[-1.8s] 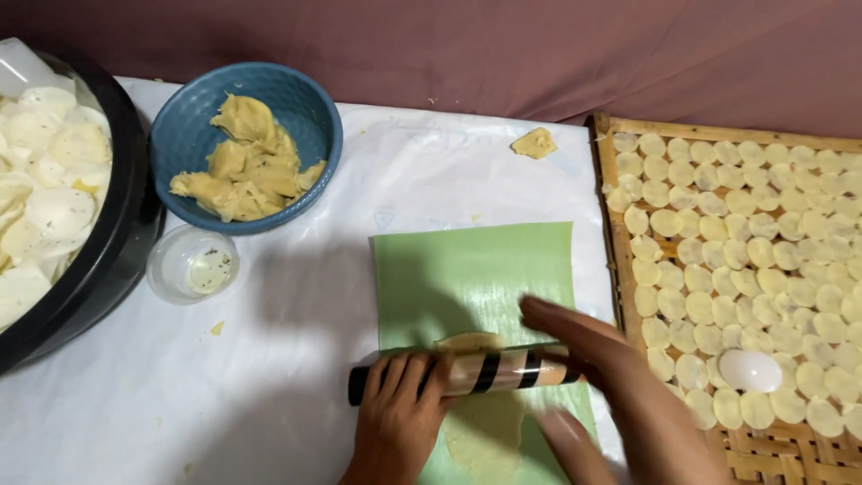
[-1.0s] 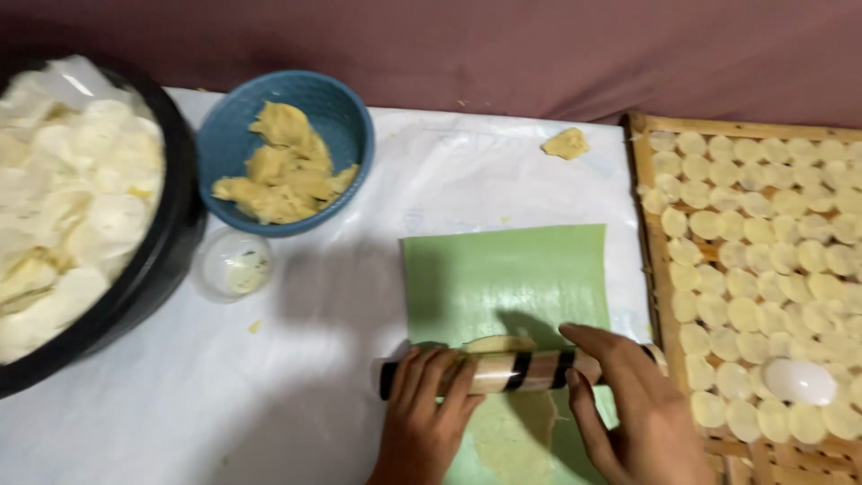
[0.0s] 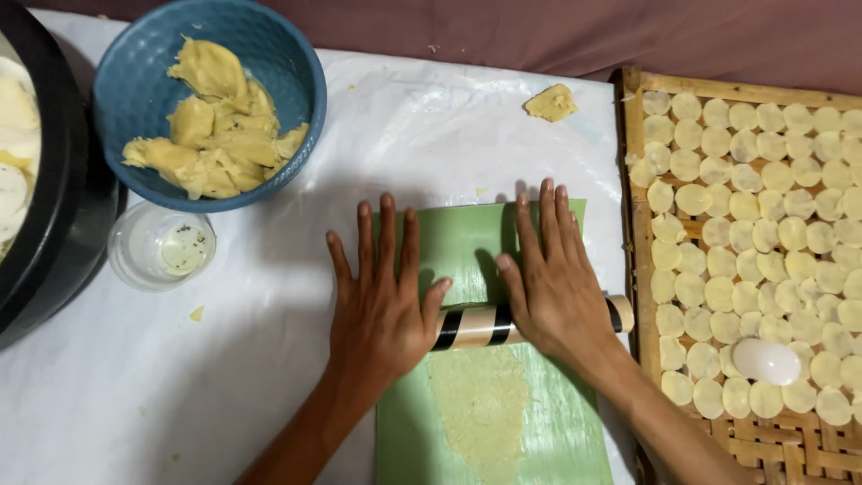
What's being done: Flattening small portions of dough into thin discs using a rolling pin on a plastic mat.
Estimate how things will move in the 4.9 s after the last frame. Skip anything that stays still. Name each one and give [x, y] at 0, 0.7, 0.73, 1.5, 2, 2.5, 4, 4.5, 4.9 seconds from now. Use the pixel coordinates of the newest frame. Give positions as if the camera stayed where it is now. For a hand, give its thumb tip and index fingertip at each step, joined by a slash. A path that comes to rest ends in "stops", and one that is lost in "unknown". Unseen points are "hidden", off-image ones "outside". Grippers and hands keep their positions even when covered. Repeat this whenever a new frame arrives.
black-striped rolling pin: [485, 326] [487, 342] [486, 338] [488, 258] [485, 244] [493, 289] [478, 254] [485, 313] [488, 314]
green plastic mat: [485, 350] [485, 350] [485, 350] [485, 350] [485, 350] [485, 350] [467, 278] [471, 269] [471, 269]
flattened dough sheet: [480, 393] [480, 393] [480, 393] [480, 393] [480, 393] [480, 393] [459, 294] [461, 284] [461, 284]
left hand: [450, 285]/[415, 217] [460, 358]/[430, 299] [461, 350]/[430, 292] [450, 192]/[415, 129] [436, 274]/[432, 230] [445, 302]/[437, 255] [449, 219]/[412, 162] [451, 363]/[424, 305] [442, 252]/[399, 196]
right hand: [498, 262]/[521, 194] [503, 353]/[517, 294] [502, 347]/[517, 288] [508, 174]/[522, 124] [557, 115]/[538, 115] [490, 253]/[506, 207] [507, 224]/[535, 168] [543, 346]/[544, 302] [526, 250]/[552, 192]

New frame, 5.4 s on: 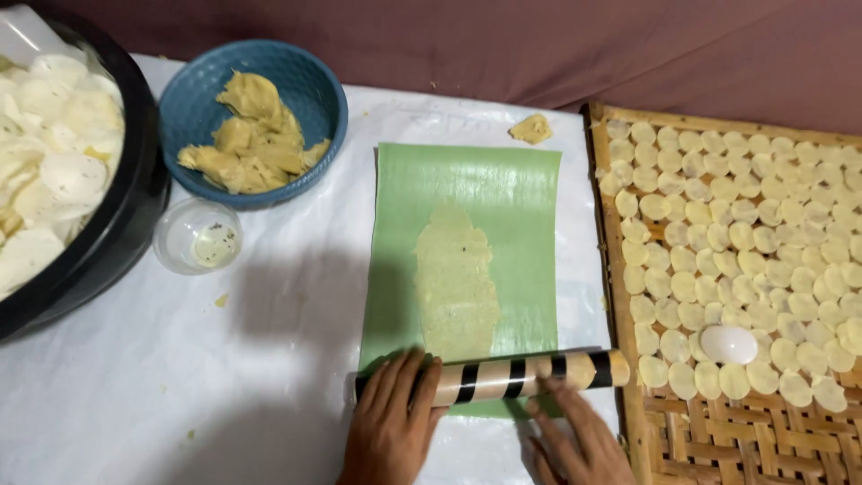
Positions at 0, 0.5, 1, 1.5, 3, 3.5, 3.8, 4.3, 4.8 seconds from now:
black-striped rolling pin: [493, 380] [409, 163] [394, 164] [415, 174] [391, 155] [394, 161] [397, 160] [419, 165] [502, 298]
green plastic mat: [462, 273] [445, 264] [477, 209] stops
flattened dough sheet: [455, 288] [440, 277] [469, 227] stops
small dough lump: [531, 129] [531, 129] [531, 127] [577, 156] [578, 167] stops
left hand: [450, 411]/[438, 361] [386, 232]/[383, 222] [396, 236]/[374, 220] [407, 250]/[385, 227] [396, 239]/[382, 233] [399, 240]/[385, 234] [398, 241]/[383, 237] [412, 254]/[388, 230] [454, 345]/[449, 286]
right hand: [536, 443]/[532, 398] [524, 401]/[509, 362] [545, 144]/[523, 116] [586, 167]/[590, 153] [476, 400]/[462, 392] [480, 330]/[477, 316] [491, 338]/[482, 304] [491, 363]/[480, 323] [510, 382]/[484, 335]

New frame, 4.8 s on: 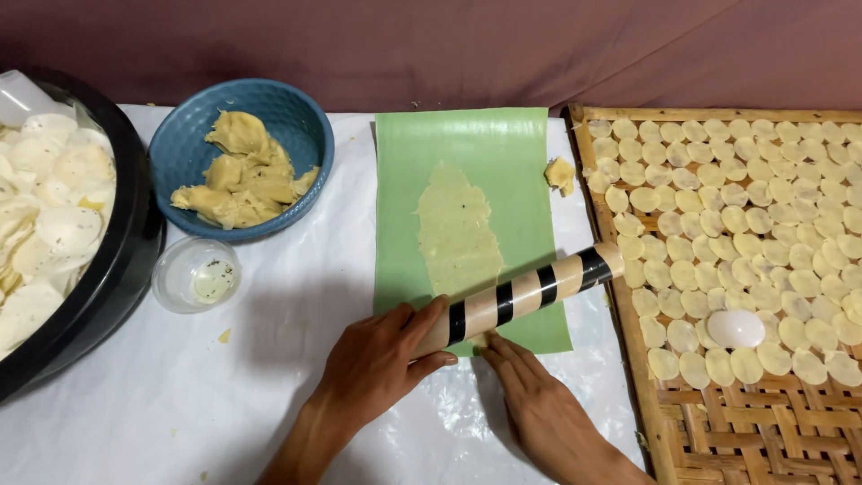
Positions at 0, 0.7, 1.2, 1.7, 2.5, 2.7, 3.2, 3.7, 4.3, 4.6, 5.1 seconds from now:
black-striped rolling pin: [496, 307] [484, 309] [485, 301] [497, 313] [493, 336] [498, 356] [497, 411] [355, 311] [363, 310] [369, 307] [368, 304]
left hand: [453, 357]/[443, 300] [446, 313]/[448, 273] [450, 283]/[435, 235] [459, 307]/[439, 254] [444, 333]/[428, 283] [453, 386]/[435, 334] [419, 440]/[427, 429] [356, 420]/[315, 390] [364, 401]/[337, 377] [367, 398]/[342, 375] [369, 390]/[345, 375]
right hand: [512, 388]/[482, 345] [497, 281]/[490, 237] [496, 268]/[499, 221] [504, 295]/[520, 241] [511, 322]/[523, 269] [520, 374]/[531, 319] [551, 420]/[548, 378] [524, 386]/[524, 373] [502, 364]/[496, 381] [512, 373]/[498, 374] [497, 387]/[480, 383]

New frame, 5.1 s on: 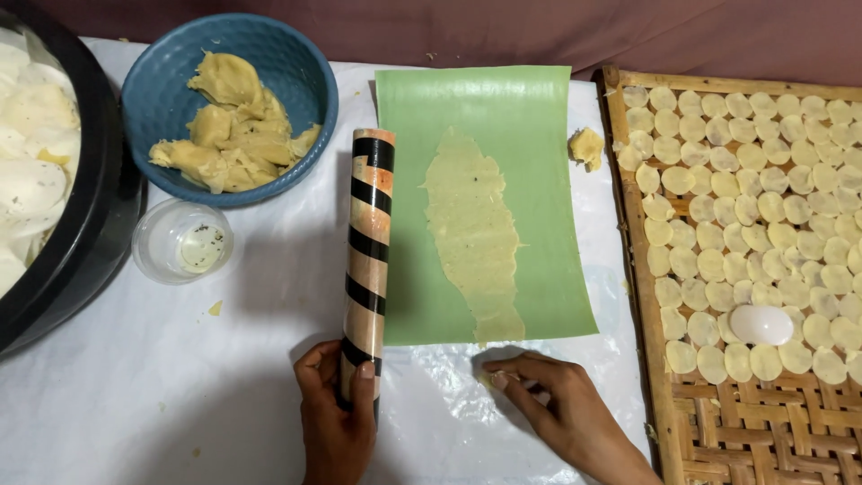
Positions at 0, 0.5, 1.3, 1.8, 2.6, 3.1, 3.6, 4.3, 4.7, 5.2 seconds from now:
black-striped rolling pin: [366, 276] [371, 274] [373, 270] [454, 306] [460, 324] [459, 322] [464, 387] [322, 406] [313, 387] [310, 388]
left hand: [364, 368]/[339, 350] [366, 366]/[345, 346] [369, 363]/[347, 345] [377, 340]/[384, 297] [427, 317]/[416, 263] [430, 320]/[410, 265] [427, 421]/[414, 399] [276, 435]/[261, 402] [270, 422]/[239, 394] [271, 430]/[234, 398]
right hand: [502, 375]/[483, 368] [468, 315]/[468, 311] [484, 335]/[456, 332] [554, 308]/[547, 292] [504, 313]/[513, 259] [503, 318]/[517, 262] [528, 419]/[523, 388] [512, 339]/[496, 342] [497, 356]/[486, 344] [480, 351]/[469, 351]

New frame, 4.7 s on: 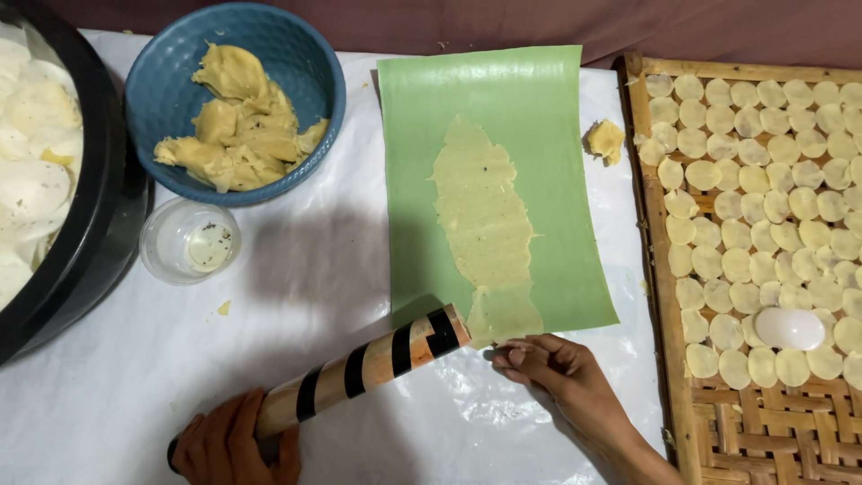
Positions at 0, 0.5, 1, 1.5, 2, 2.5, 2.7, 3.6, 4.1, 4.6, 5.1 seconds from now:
black-striped rolling pin: [326, 387] [323, 387] [322, 388] [372, 355] [458, 297] [458, 367] [454, 375] [464, 362] [484, 302] [481, 313] [472, 380]
left hand: [284, 423]/[252, 393] [284, 430]/[247, 397] [284, 426]/[250, 399] [325, 405]/[299, 361] [446, 278]/[430, 235] [459, 412]/[450, 361] [452, 422]/[443, 375] [465, 374]/[451, 343] [485, 317]/[473, 293] [482, 342]/[473, 282] [474, 407]/[457, 369]
right hand: [513, 358]/[502, 344] [495, 353]/[484, 352] [468, 347]/[456, 355] [508, 387]/[489, 376] [504, 234]/[499, 222] [560, 351]/[553, 328] [546, 332]/[543, 309] [559, 323]/[547, 316] [568, 260]/[571, 260] [576, 294]/[589, 241] [572, 402]/[570, 355]

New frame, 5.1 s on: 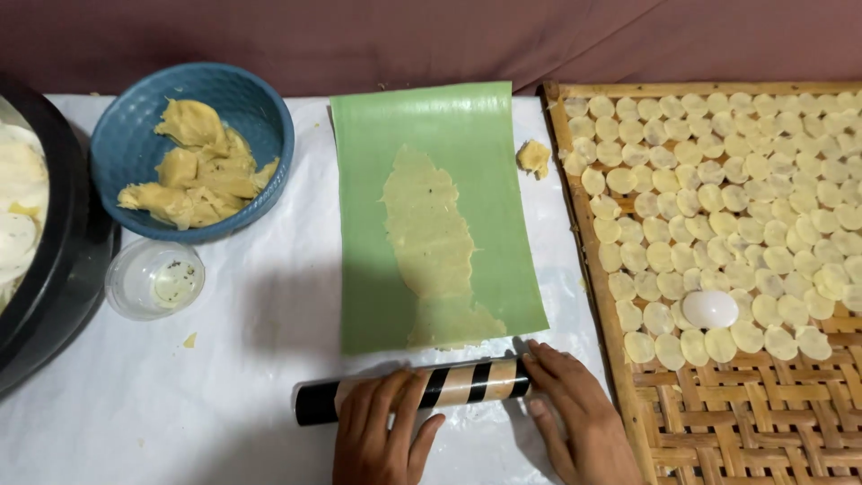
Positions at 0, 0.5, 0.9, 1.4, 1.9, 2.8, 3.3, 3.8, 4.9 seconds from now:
black-striped rolling pin: [439, 388] [430, 393] [431, 387] [429, 383] [424, 386] [424, 381] [426, 325] [431, 306] [434, 298]
left hand: [442, 414]/[424, 378] [433, 408]/[418, 381] [439, 407]/[419, 374] [436, 403]/[416, 370] [434, 404]/[412, 374] [436, 398]/[417, 358] [444, 343]/[425, 301] [436, 318]/[419, 270] [442, 248]/[407, 197]
right hand: [533, 398]/[527, 354] [547, 230]/[552, 222] [546, 157]/[541, 168] [559, 175]/[550, 149] [514, 277]/[508, 267] [490, 319]/[479, 304] [504, 289]/[516, 287] [500, 269]/[499, 225] [490, 263]/[500, 215]

